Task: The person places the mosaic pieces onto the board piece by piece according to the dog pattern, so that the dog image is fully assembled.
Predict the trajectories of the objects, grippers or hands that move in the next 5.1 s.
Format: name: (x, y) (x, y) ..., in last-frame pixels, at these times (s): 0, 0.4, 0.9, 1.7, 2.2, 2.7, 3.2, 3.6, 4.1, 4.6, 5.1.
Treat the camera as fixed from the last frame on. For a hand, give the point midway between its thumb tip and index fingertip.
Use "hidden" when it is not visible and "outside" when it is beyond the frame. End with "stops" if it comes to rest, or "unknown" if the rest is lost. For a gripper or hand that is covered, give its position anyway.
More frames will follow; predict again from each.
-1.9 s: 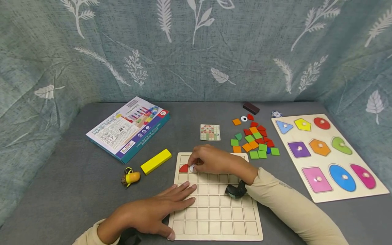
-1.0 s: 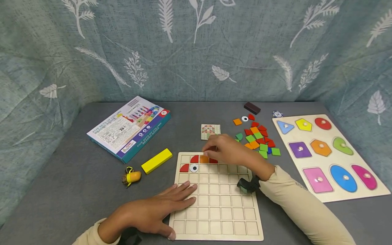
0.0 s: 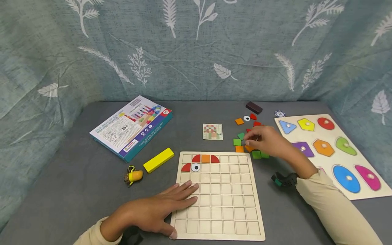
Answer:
red triangle tile: (270, 140) (270, 140) (270, 140) (269, 140) (263, 136) (249, 138) (235, 144) (219, 154) (208, 165) (205, 169) (205, 169)
right hand: (236, 142) (250, 140) (258, 138) (257, 139) (252, 136) (240, 137) (227, 143) (212, 152) (201, 162) (196, 167) (197, 166)

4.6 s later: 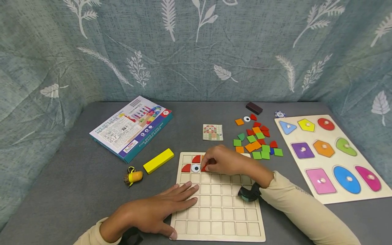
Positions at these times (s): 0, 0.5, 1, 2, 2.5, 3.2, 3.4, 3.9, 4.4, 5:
right hand: (196, 167) (197, 166) (196, 165) (204, 155) (219, 142) (244, 125) (246, 123) (238, 118) (235, 119) (236, 122)

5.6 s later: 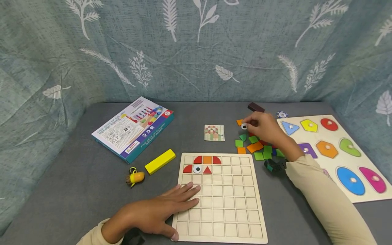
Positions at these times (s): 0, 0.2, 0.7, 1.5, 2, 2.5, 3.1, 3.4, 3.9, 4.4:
round white eye tile: (244, 126) (240, 132) (229, 143) (218, 166) (217, 169) stops
right hand: (235, 125) (231, 131) (220, 144) (210, 163) (207, 167) (207, 166) (209, 161) (218, 150) (238, 134) (242, 131)

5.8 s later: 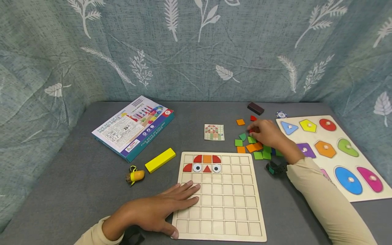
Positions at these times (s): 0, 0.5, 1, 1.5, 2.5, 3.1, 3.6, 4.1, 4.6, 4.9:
red quarter-circle tile: (251, 131) (250, 132) (241, 143) (232, 155) (227, 169) stops
right hand: (239, 132) (238, 129) (231, 139) (222, 151) (216, 165) (215, 167) (217, 161) (230, 144) (239, 137) (241, 137)

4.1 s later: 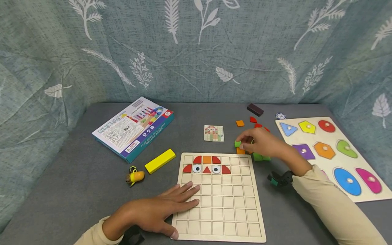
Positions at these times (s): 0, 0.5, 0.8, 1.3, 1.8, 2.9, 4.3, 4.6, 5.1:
green square tile: (251, 141) (251, 141) (251, 141) (251, 141) (252, 141) (218, 150) (187, 176) stops
right hand: (230, 145) (239, 138) (241, 138) (240, 139) (239, 141) (208, 147) (178, 170) (178, 172) (177, 174)

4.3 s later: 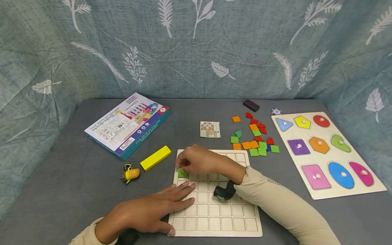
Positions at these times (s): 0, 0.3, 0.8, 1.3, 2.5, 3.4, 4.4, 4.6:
red quarter-circle tile: (270, 141) (270, 141) (270, 141) (270, 141) hidden (269, 142) (266, 135) (260, 136)
right hand: (173, 168) (174, 169) (173, 171) (184, 159) (236, 133) (257, 138) (255, 136) (248, 135)

